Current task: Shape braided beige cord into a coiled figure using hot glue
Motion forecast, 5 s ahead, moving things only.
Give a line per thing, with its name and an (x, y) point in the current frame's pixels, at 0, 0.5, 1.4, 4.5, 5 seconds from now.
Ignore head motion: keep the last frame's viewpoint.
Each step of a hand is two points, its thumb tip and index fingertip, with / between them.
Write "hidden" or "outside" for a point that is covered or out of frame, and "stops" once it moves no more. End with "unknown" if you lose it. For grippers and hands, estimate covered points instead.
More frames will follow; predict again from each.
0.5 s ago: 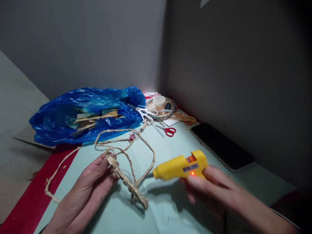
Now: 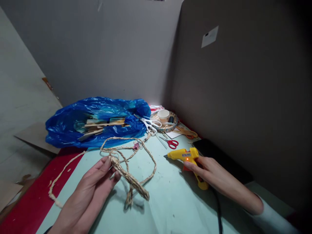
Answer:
yellow hot glue gun: (188, 157) (193, 162) stops
braided beige cord with coiled end: hidden (130, 174) (147, 170) (142, 221) (142, 213)
right hand: (184, 162)/(196, 175) (149, 193)/(149, 184) unknown

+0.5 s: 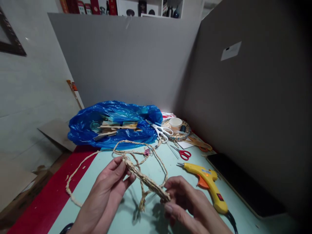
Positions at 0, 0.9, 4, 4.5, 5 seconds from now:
braided beige cord with coiled end: (146, 181) (163, 179) outside (158, 225) (150, 218)
left hand: (129, 160)/(128, 158) (138, 173)/(143, 170) unknown

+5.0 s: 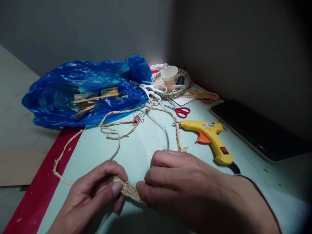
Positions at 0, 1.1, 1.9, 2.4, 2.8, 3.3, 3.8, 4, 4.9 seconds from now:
braided beige cord with coiled end: (133, 194) (141, 190) (146, 200) (132, 177) (135, 175) (139, 172) (149, 147) (147, 149) (118, 156)
left hand: (121, 178)/(124, 184) (119, 171)/(122, 177) (126, 171)/(128, 179) (124, 165)/(127, 168) (127, 167)/(132, 169) (122, 169)/(134, 158) (96, 135)/(91, 131) (133, 144)/(131, 145) (116, 156)/(121, 161)
right hand: (151, 187)/(156, 208) (156, 183)/(145, 186) (156, 188)/(152, 196) (142, 200)/(146, 186) (150, 185)/(147, 183) (152, 178)/(150, 177) (164, 152)/(166, 159) (162, 156)/(163, 163) (128, 168)/(125, 176)

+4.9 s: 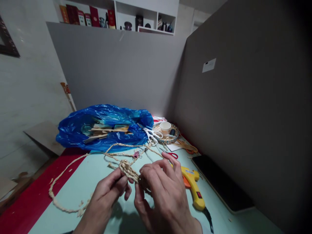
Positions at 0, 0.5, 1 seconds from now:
braided beige cord with coiled end: (134, 175) (129, 175) (131, 199)
left hand: (130, 176)/(130, 182) (125, 176)/(129, 164) (130, 171)/(134, 172)
right hand: (142, 180)/(140, 183) (134, 179)/(130, 176) (142, 177)/(141, 172)

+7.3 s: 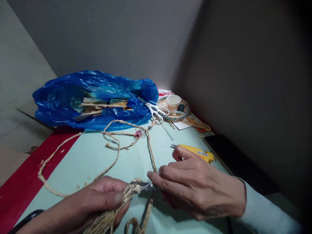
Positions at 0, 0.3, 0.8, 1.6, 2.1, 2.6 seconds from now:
braided beige cord with coiled end: (109, 215) (104, 218) (99, 224) (101, 226) (101, 225) (102, 220)
small red-handled scissors: (151, 187) (151, 189) (148, 194) (147, 196) (147, 195) (145, 192)
left hand: (133, 193)/(131, 215) (131, 197)/(131, 221) (126, 191)/(128, 210) (130, 205)/(121, 227) (132, 203)/(123, 225) (135, 198)/(129, 214)
right hand: (164, 192)/(150, 177) (163, 192)/(150, 180) (164, 187)/(149, 182) (160, 194)/(147, 184) (161, 195)/(150, 187) (161, 189)/(147, 181)

